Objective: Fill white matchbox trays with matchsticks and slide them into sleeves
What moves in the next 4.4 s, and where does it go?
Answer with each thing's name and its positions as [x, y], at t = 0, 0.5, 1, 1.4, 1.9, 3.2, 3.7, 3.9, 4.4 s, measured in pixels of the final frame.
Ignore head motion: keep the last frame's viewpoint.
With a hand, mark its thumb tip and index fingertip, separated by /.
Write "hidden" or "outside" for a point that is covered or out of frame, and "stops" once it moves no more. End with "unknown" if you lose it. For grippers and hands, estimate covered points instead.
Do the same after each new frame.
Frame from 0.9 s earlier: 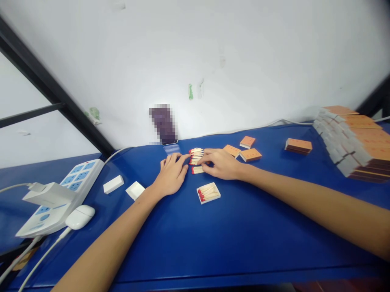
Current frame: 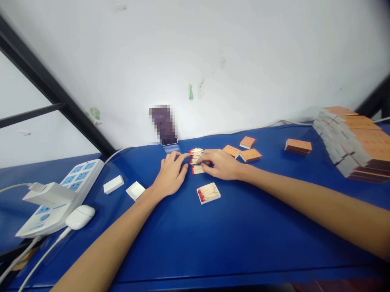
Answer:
small bunch of red-tipped matches: [197, 170] [199, 168] [198, 169] [198, 173] [199, 172] [207, 185] [205, 188] stops
left hand: [187, 164]/[191, 156] [195, 172]/[199, 164] [197, 172]/[196, 171] [199, 175]/[194, 175] [198, 176]/[194, 176] [206, 188]/[198, 194] [200, 194]/[200, 191] [202, 200]/[208, 197] [210, 189]/[210, 193]
right hand: [203, 165]/[197, 165] [199, 171]/[200, 168] [200, 172]/[203, 174] [201, 175]/[204, 178] [202, 174]/[203, 176] [211, 187]/[218, 188] [217, 188]/[217, 189] stops

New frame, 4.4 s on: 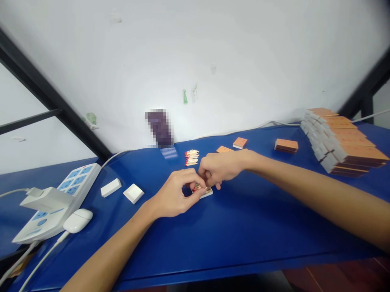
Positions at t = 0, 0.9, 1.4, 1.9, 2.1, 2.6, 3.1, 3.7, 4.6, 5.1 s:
left hand: [204, 188]/[204, 192] [198, 201]/[194, 191] [196, 199]/[182, 196] [193, 199]/[188, 200] [194, 195]/[188, 199] [200, 204]/[188, 193] [202, 203]/[187, 193] [204, 202]/[187, 192] [182, 171]/[185, 164] [179, 172]/[185, 163]
right hand: [209, 188]/[209, 190] [209, 187]/[209, 189] [205, 194]/[201, 185] [208, 189]/[199, 185] [207, 188]/[201, 186] [206, 192]/[203, 187] [205, 179]/[203, 181] [195, 166]/[190, 165] stops

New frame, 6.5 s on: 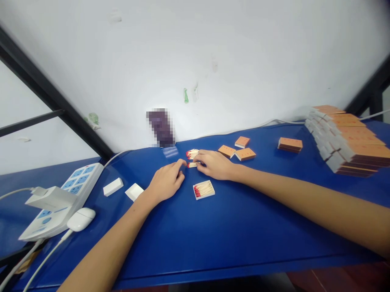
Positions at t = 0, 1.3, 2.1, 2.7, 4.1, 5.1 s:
white matchbox tray with matches: [204, 190] [204, 190] [204, 190] [204, 190] [203, 189] [202, 181]
small bunch of red-tipped matches: [193, 165] [193, 167] [195, 166] [195, 168] [203, 188] [200, 179]
left hand: [181, 172]/[187, 167] [182, 172]/[188, 167] [191, 169]/[191, 163] [192, 170]/[189, 171] [189, 170]/[188, 174] [197, 176]/[197, 178]
right hand: [198, 164]/[195, 165] [197, 165]/[194, 166] [196, 167]/[196, 168] [198, 168]/[201, 170] [212, 193]/[200, 184] [204, 185]/[210, 178]

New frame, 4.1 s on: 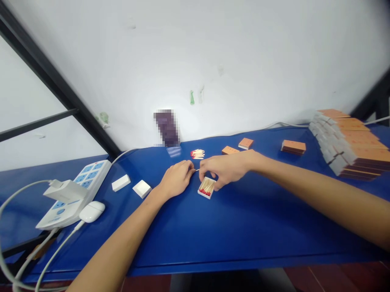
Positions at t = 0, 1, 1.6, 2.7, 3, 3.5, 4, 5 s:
white matchbox tray with matches: [207, 187] [206, 180] [205, 180] [205, 180] [206, 180] [205, 179] [206, 179] [202, 177]
small bunch of red-tipped matches: [207, 186] [205, 177] [205, 178] [206, 178] [206, 179] [206, 178] [206, 178] hidden
left hand: [193, 169]/[193, 173] [202, 174]/[201, 176] [207, 185]/[205, 175] [209, 184]/[199, 182] [209, 183]/[201, 182] [209, 184]/[204, 178] [210, 184]/[205, 178] [199, 182]/[205, 173]
right hand: [216, 191]/[204, 182] [209, 183]/[214, 177] [210, 179]/[211, 177] [210, 175]/[211, 177] [209, 176]/[211, 177] [208, 180]/[210, 177] [208, 179]/[210, 178] [239, 154]/[239, 147]

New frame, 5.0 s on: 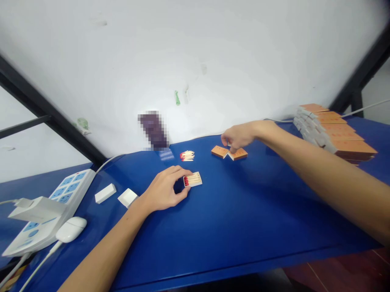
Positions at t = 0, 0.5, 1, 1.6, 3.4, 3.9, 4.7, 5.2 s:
orange matchbox sleeve: [238, 154] [239, 165] [210, 174] [207, 171] [261, 130] [269, 133] [281, 138] [281, 138]
empty white matchbox tray: [127, 198] [127, 198] [127, 198] [127, 198] [127, 198] [127, 198] [150, 195] [205, 201]
left hand: [188, 186]/[194, 176] [190, 184]/[195, 173] [191, 184]/[197, 179] [191, 184]/[198, 172] [208, 197]/[216, 197] unknown
right hand: [228, 154]/[228, 147] [237, 173]/[238, 162] [212, 183]/[213, 172] [211, 179]/[209, 172] [253, 140]/[253, 137] unknown

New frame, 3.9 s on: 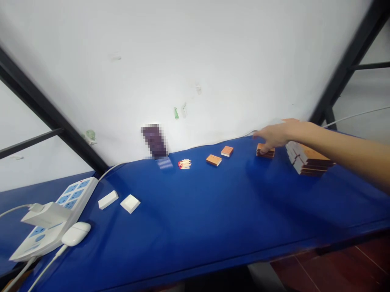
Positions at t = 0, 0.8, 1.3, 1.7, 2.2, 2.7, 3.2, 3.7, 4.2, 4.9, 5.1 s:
pile of red-tipped matches: [185, 164] [185, 164] [184, 168] [188, 176] [189, 176] stops
orange matchbox sleeve: [255, 144] [265, 148] stops
empty white matchbox tray: [130, 204] [152, 199] [201, 204] [201, 212] [199, 205] stops

